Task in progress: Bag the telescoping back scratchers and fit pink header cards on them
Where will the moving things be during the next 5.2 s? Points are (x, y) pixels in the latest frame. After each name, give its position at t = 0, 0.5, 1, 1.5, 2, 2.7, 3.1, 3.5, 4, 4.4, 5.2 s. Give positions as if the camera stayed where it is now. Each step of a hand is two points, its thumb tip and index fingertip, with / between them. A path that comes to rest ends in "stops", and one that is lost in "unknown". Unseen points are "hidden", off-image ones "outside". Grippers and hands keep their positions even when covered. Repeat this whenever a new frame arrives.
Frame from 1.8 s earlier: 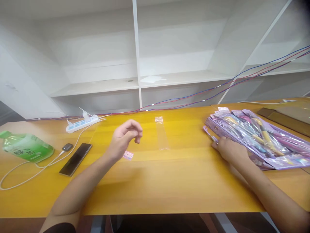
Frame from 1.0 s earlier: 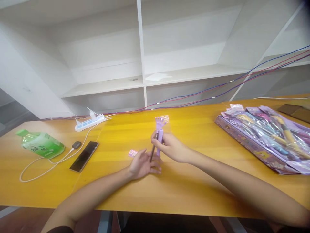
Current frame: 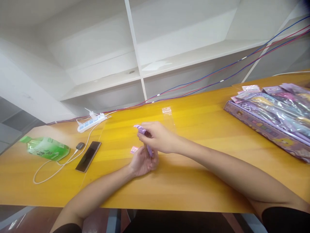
purple telescoping back scratcher: (144, 138) (166, 109) (165, 117) (162, 122) (161, 125) (158, 128) (158, 130) (155, 132) (165, 132) (172, 138) (167, 143)
purple handle grip: (149, 146) (152, 152) (151, 154) (151, 155) (150, 154) (150, 157) (150, 159) (150, 159) (152, 158) (155, 159) (155, 160)
left hand: (150, 144)/(153, 155) (153, 148)/(149, 161) (159, 161)/(148, 163) (159, 163)/(149, 164) (158, 160)/(149, 162) (162, 165)/(146, 164) (164, 166)/(146, 165) (164, 167)/(146, 164) (164, 168)/(149, 164) (164, 170)/(149, 165) (161, 168)/(150, 166)
right hand: (139, 134)/(146, 139) (161, 98)/(160, 108) (162, 105)/(167, 114) (162, 106)/(167, 114) (161, 108)/(168, 119) (156, 112)/(165, 124) (154, 114)/(164, 126) (149, 118)/(161, 129) (166, 98)/(165, 105) (166, 116)/(172, 124) (160, 127)/(166, 132)

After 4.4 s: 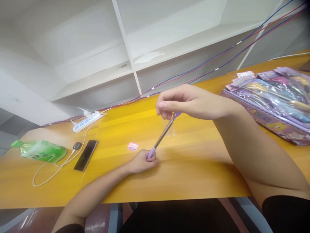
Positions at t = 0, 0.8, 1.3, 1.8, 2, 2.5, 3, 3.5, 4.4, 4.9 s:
purple telescoping back scratcher: (166, 131) (162, 136) (161, 137) (158, 139) (157, 140) (154, 143) (152, 146) (142, 107) (139, 115) (130, 110)
purple handle grip: (151, 153) (152, 154) (151, 155) (151, 155) (150, 155) (150, 155) (150, 154) (126, 114) (95, 124) (75, 123)
left hand: (161, 164)/(146, 160) (158, 162)/(147, 160) (157, 162)/(146, 161) (157, 162)/(146, 161) (157, 162)/(147, 161) (157, 162)/(147, 161) (158, 162)/(145, 161) (128, 115)/(124, 119) (136, 116)/(133, 119) (121, 111)/(119, 114)
right hand: (155, 109)/(163, 117) (151, 121)/(158, 126) (148, 122)/(155, 129) (147, 127)/(151, 133) (143, 132)/(148, 138) (142, 135)/(144, 142) (139, 139)/(142, 145) (159, 105)/(156, 106) (151, 113)/(148, 115) (165, 98)/(159, 103)

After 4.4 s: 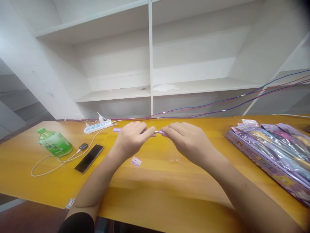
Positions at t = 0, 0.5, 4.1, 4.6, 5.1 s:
purple telescoping back scratcher: (156, 132) (151, 127) (164, 100) (174, 99) (167, 102)
purple handle grip: (119, 130) (107, 125) hidden hidden hidden
left hand: (153, 132)/(150, 134) (143, 125)/(140, 127) (90, 110)/(87, 110) (92, 112)/(91, 108) (108, 115)/(102, 111)
right hand: (167, 133)/(164, 134) (182, 124)/(177, 127) unknown

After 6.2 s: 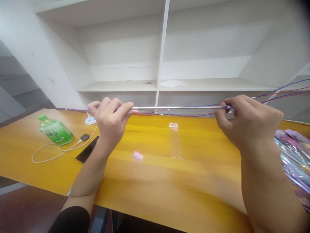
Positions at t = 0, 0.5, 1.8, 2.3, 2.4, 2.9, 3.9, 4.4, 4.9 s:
purple telescoping back scratcher: (166, 107) (167, 116) (171, 142) (168, 138) (168, 137) (169, 137) (165, 133) (164, 118) (167, 111)
purple handle grip: (94, 110) (109, 116) (124, 133) (125, 128) (125, 128) (126, 130) (111, 127) (90, 114) (91, 110)
left hand: (138, 111)/(132, 109) (153, 117)/(146, 116) (175, 139)/(166, 138) (173, 137)/(164, 136) (171, 137)/(164, 135) (169, 138)/(170, 135) (155, 133)/(163, 132) (135, 117)/(135, 116) (130, 110)/(130, 110)
right hand: (220, 109)/(222, 108) (207, 114)/(208, 115) (176, 138)/(191, 152) (179, 138)/(186, 151) (179, 138)/(186, 150) (177, 139)/(185, 147) (191, 132)/(187, 137) (230, 116)/(214, 120) (235, 106)/(222, 109)

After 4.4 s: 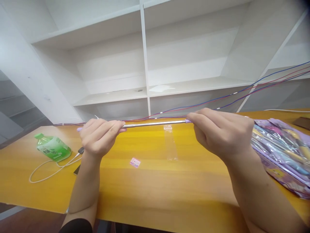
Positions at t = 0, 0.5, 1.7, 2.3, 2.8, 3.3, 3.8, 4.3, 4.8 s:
purple telescoping back scratcher: (148, 124) (152, 117) (175, 106) (184, 105) (183, 107) (173, 109) (151, 122) (154, 125) (155, 124)
purple handle grip: (81, 129) (82, 125) hidden (90, 119) (85, 123) (84, 124) (119, 129) (125, 131) (123, 131)
left hand: (123, 126)/(123, 126) (119, 121)/(119, 120) (103, 116)/(102, 115) (98, 116)/(90, 117) (86, 115)/(79, 125) (85, 115)/(78, 124) (116, 121)/(112, 132) (119, 123)/(118, 134) (121, 124)/(119, 133)
right hand: (202, 117)/(191, 121) (208, 107)/(199, 110) (262, 90)/(251, 94) unknown

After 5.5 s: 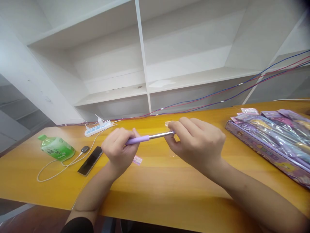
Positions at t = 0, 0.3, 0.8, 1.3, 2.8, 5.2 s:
purple telescoping back scratcher: (155, 137) (155, 137) (153, 136) (154, 137) (165, 124) (189, 100)
purple handle grip: (137, 140) (138, 141) (136, 138) (143, 139) hidden (87, 120)
left hand: (134, 130)/(133, 142) (135, 131)/(133, 143) (136, 130)/(130, 141) (149, 140)/(139, 143) (138, 131)/(129, 138) (91, 113)/(87, 112)
right hand: (176, 129)/(173, 132) (175, 130)/(174, 134) (174, 130)/(176, 136) (173, 129)/(179, 137) (197, 105)/(210, 106) unknown

